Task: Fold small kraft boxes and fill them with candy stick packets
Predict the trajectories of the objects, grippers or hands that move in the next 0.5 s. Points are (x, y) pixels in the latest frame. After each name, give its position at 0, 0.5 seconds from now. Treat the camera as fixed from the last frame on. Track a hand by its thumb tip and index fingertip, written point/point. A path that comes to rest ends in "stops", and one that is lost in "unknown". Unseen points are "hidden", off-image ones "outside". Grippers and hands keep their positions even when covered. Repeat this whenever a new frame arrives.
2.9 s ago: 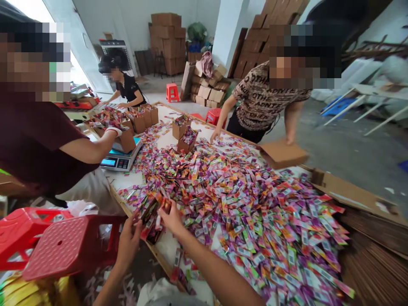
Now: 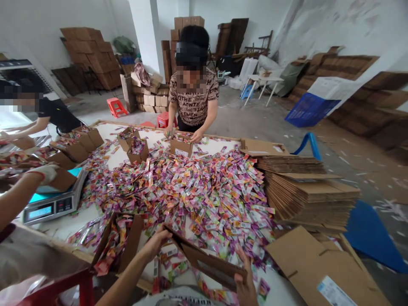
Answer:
small kraft box with white label: (207, 262) (197, 258)
left hand: (171, 230)/(171, 225) (177, 239)/(183, 230)
right hand: (234, 269)/(233, 247) (219, 261)/(217, 248)

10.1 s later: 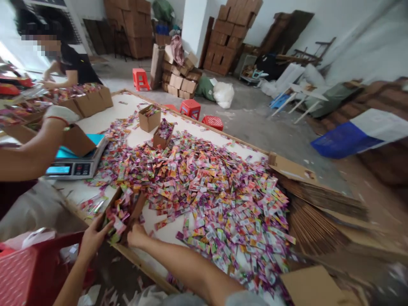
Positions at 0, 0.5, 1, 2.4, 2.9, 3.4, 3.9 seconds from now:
small kraft box with white label: (122, 214) (155, 222) stops
small kraft box with white label: (312, 288) (312, 288) outside (245, 279) (237, 268) (214, 272) (215, 270)

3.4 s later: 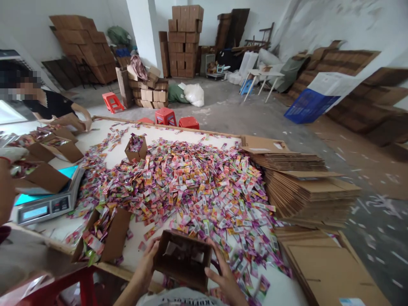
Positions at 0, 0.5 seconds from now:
left hand: (158, 240)/(161, 239) (162, 253)/(170, 249)
right hand: (208, 265)/(208, 241) (208, 256)/(206, 254)

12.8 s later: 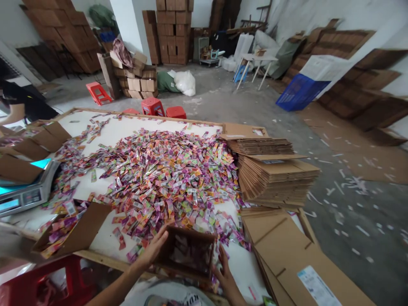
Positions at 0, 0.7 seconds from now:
left hand: (169, 230)/(175, 221) (173, 267)/(176, 245)
right hand: (213, 259)/(217, 241) (216, 270)/(210, 258)

